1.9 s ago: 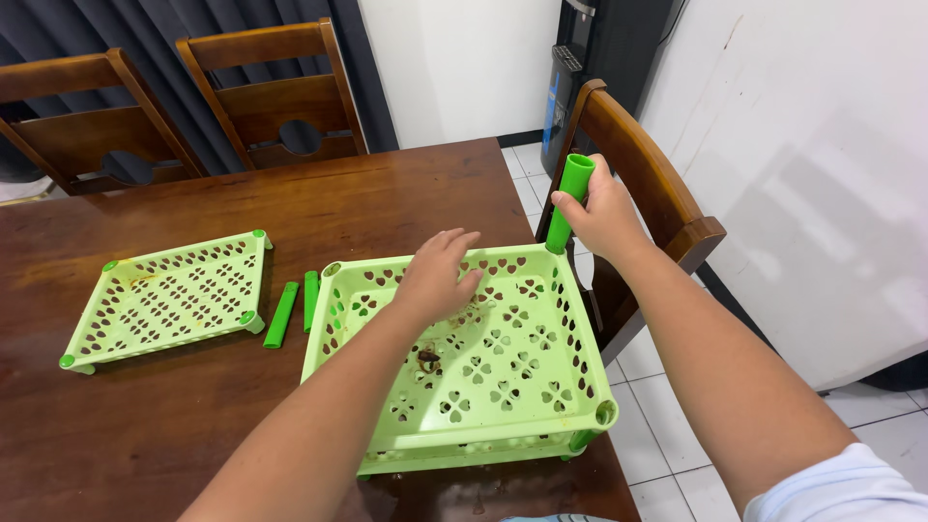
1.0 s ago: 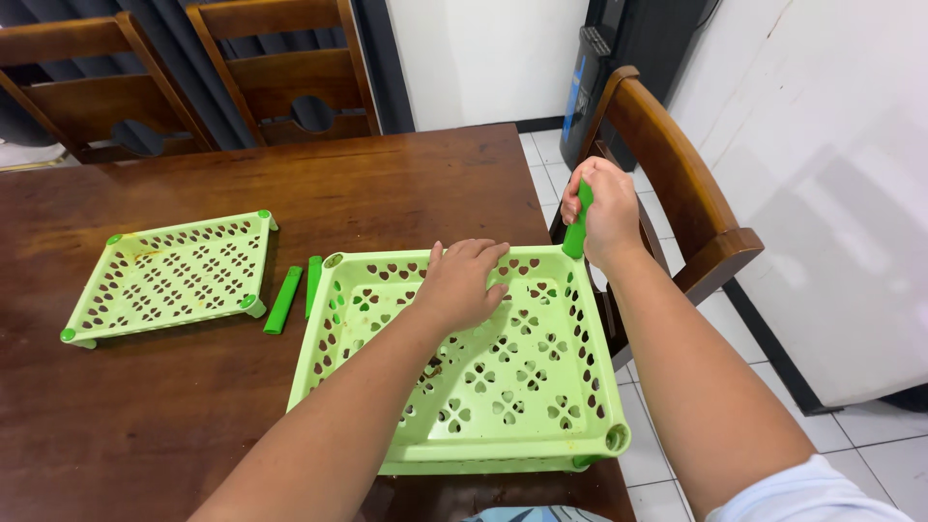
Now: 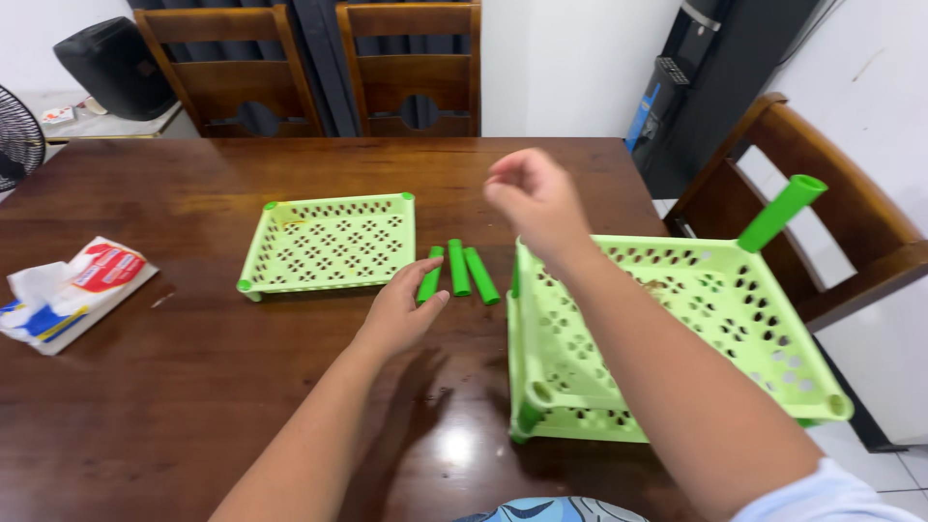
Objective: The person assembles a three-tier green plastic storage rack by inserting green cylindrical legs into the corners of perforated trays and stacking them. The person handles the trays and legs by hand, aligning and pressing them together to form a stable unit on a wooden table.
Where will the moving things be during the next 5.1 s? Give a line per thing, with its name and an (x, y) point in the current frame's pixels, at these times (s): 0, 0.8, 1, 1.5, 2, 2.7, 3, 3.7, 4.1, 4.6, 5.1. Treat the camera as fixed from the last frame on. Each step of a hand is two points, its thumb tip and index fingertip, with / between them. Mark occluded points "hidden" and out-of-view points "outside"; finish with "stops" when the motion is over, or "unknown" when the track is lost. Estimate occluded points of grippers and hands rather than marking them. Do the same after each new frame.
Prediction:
green cylindrical leg: (431, 274) (443, 270) (449, 272) (442, 256) (485, 184) (536, 196) (531, 194) (534, 197) stops
green cylindrical leg: (458, 268) (458, 268) (458, 268) (458, 268) (458, 268) (458, 268) (458, 268) (458, 268) (462, 263) (467, 257) (472, 252)
left hand: (444, 296)/(438, 259) (358, 305)/(355, 277) (359, 304)/(358, 278) (373, 305)/(372, 277) (437, 251)/(427, 207) (521, 231)/(519, 206) (524, 233)/(522, 213) (525, 234)/(530, 224) (505, 244)/(496, 206) (400, 300)/(398, 273) (359, 312)/(356, 286)
right hand: (494, 190)/(498, 177) (433, 299)/(456, 282) (446, 306)/(463, 289) (455, 264)/(468, 266) (494, 150)/(505, 151) (515, 182)/(533, 171) (509, 189)/(529, 173) (513, 196)/(536, 183) (520, 200)/(558, 167) (398, 206)/(406, 199) (456, 275)/(468, 267)

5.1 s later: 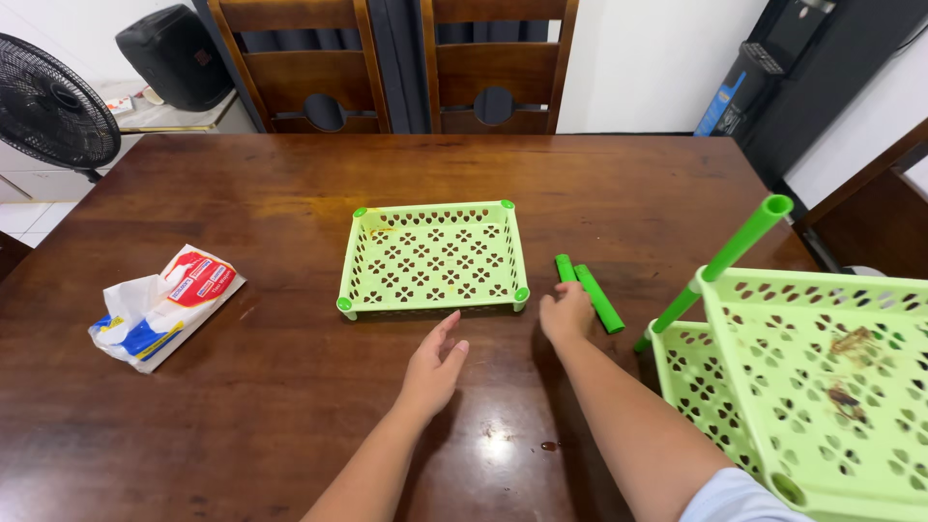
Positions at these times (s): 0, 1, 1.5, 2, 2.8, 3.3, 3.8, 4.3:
green cylindrical leg: (567, 273) (562, 257) (885, 270) outside outside outside outside outside
left hand: (464, 346)/(456, 314) (481, 342)/(476, 313) (677, 345)/(675, 302) outside outside outside outside outside
right hand: (548, 298)/(561, 289) (559, 261)/(569, 254) (879, 269)/(901, 249) outside outside outside outside outside

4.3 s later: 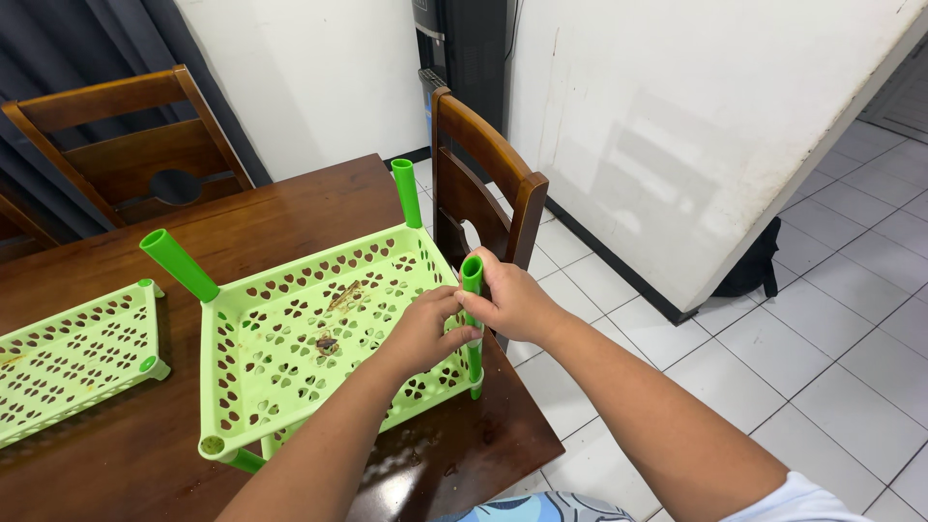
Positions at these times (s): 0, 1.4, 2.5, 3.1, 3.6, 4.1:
green cylindrical leg: (220, 328) (220, 328) (270, 317) (285, 330) (74, 294) (194, 353)
left hand: (477, 337)/(475, 309) (85, 408)/(94, 372) (66, 435)/(72, 408) (83, 427)/(90, 402) (89, 393)/(91, 354) (135, 393)/(133, 336)
right hand: (460, 296)/(472, 280) (193, 290)/(203, 264) (269, 338)/(272, 302) (284, 348)/(295, 326) (85, 329)/(105, 304) (223, 351)/(236, 328)

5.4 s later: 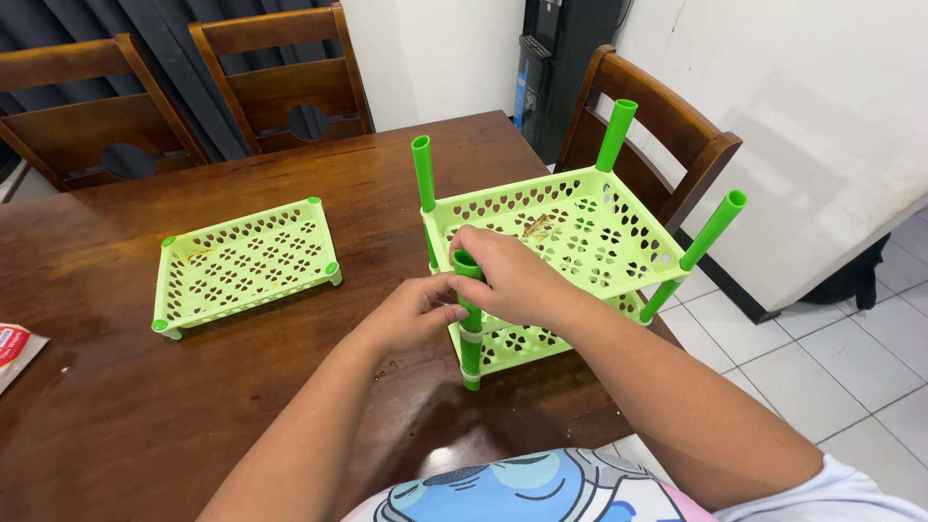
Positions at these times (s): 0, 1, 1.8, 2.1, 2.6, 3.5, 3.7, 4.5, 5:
green cylindrical leg: (712, 231) (712, 231) (712, 231) (712, 231) (678, 223) (693, 214) stops
left hand: (463, 315)/(473, 299) (481, 308)/(486, 308) (469, 249)/(485, 224) (608, 194)/(606, 165) (693, 225)/(690, 203) (689, 227)/(689, 211) (658, 205)/(658, 178) (597, 141)/(586, 131) (596, 146)/(585, 136)
right hand: (454, 284)/(461, 258) (495, 137)/(510, 182) (523, 106)/(542, 153) (695, 68)/(718, 105) (705, 85)/(726, 116) (665, 98)/(688, 121) (682, 45)/(701, 71) (585, 41)/(603, 61) outside/(615, 25)

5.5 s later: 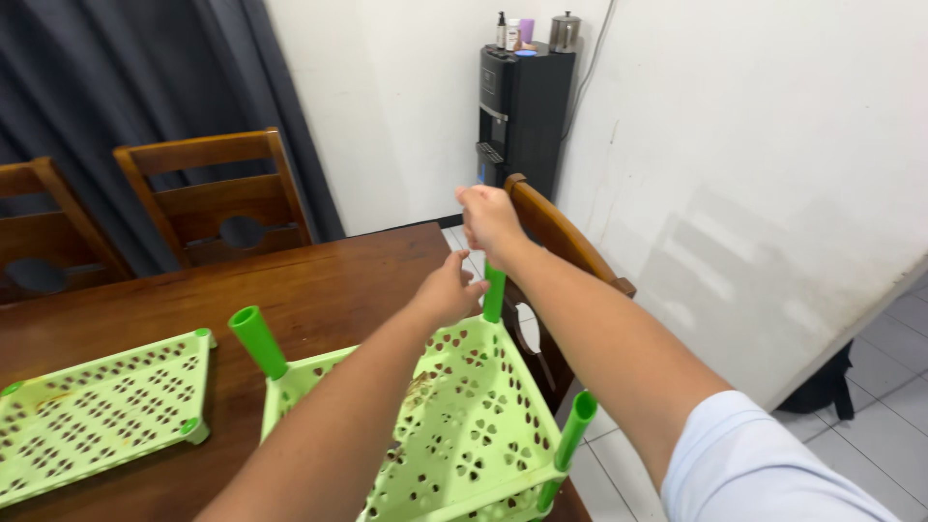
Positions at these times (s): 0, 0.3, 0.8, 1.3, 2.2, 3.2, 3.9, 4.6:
green cylindrical leg: (260, 342) (260, 342) (271, 355) (267, 357) (312, 349) (312, 349) (312, 349) hidden
light green perforated tray with capped corners: (96, 416) (96, 416) (96, 416) (96, 416) (96, 416) (149, 413) (101, 293) (377, 308)
left hand: (487, 287)/(467, 254) (404, 277)/(394, 240) (290, 348)/(290, 316) (287, 348)/(293, 338) (57, 456)/(63, 434) (17, 496)/(33, 495) outside (170, 406)/(207, 390)
right hand: (460, 190)/(472, 209) (398, 186)/(418, 208) (234, 207)/(263, 232) (212, 255)/(233, 281) (82, 337)/(100, 334) (256, 407)/(261, 409) (281, 258)/(289, 266) (553, 281)/(549, 287)

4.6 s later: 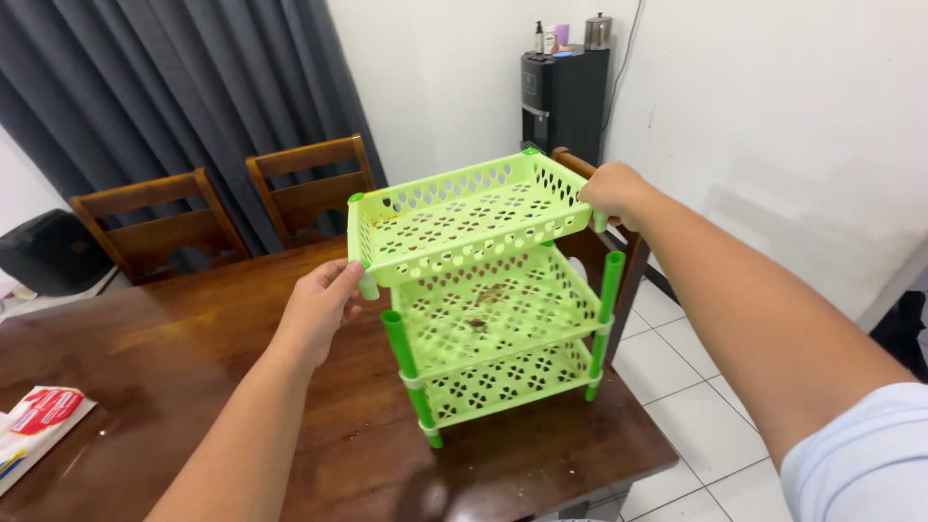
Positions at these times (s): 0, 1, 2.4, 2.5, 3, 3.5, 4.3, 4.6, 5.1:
light green perforated tray with capped corners: (467, 218) (496, 242) (482, 242) (483, 241) (485, 240) (484, 244) (494, 243) (482, 243) (496, 241)
left hand: (358, 265)/(370, 267) (379, 293)/(386, 294) (369, 299)/(378, 296) (371, 300)/(379, 297) (374, 303)/(381, 300) (377, 303)/(379, 303) (388, 304)/(392, 311) (387, 305)/(386, 312) (401, 297)/(400, 302)
right hand: (587, 198)/(584, 204) (602, 227)/(596, 235) (593, 227)/(584, 235) (594, 226)/(586, 234) (596, 232)/(591, 242) (595, 230)/(597, 235) (402, 325)/(413, 310) (400, 328)/(412, 313) (402, 326)/(425, 309)

